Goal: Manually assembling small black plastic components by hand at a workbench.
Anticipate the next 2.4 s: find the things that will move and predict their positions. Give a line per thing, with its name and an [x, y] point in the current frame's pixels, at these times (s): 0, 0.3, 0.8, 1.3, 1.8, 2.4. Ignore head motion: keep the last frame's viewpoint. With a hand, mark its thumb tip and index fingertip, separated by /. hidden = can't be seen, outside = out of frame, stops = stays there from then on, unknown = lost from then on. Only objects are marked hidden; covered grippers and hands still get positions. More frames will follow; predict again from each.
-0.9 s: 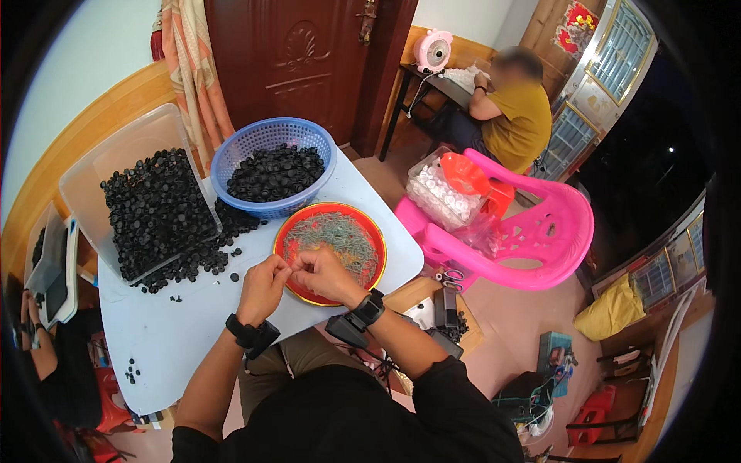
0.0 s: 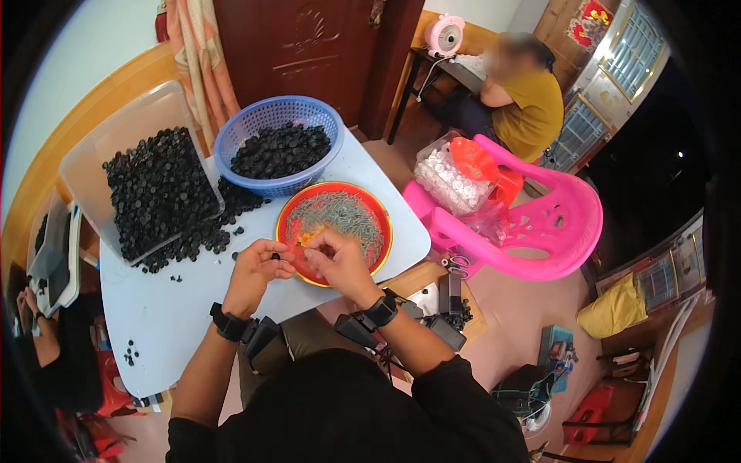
small black plastic cap: [276, 256] [253, 290] [241, 298] [238, 299] [239, 302] [226, 303]
small metal wire spring: [302, 247] [272, 266] [245, 283] [236, 295] [238, 298] [230, 303]
left hand: [280, 263]/[283, 250] [251, 293]/[257, 286] [238, 306]/[242, 286] [235, 305]/[236, 291] [243, 307]/[239, 299] [220, 310]/[225, 301]
right hand: [310, 252]/[311, 252] [278, 270]/[279, 269] [252, 285]/[250, 282] [240, 293]/[241, 292] [240, 294]/[241, 295] [233, 298]/[233, 297]

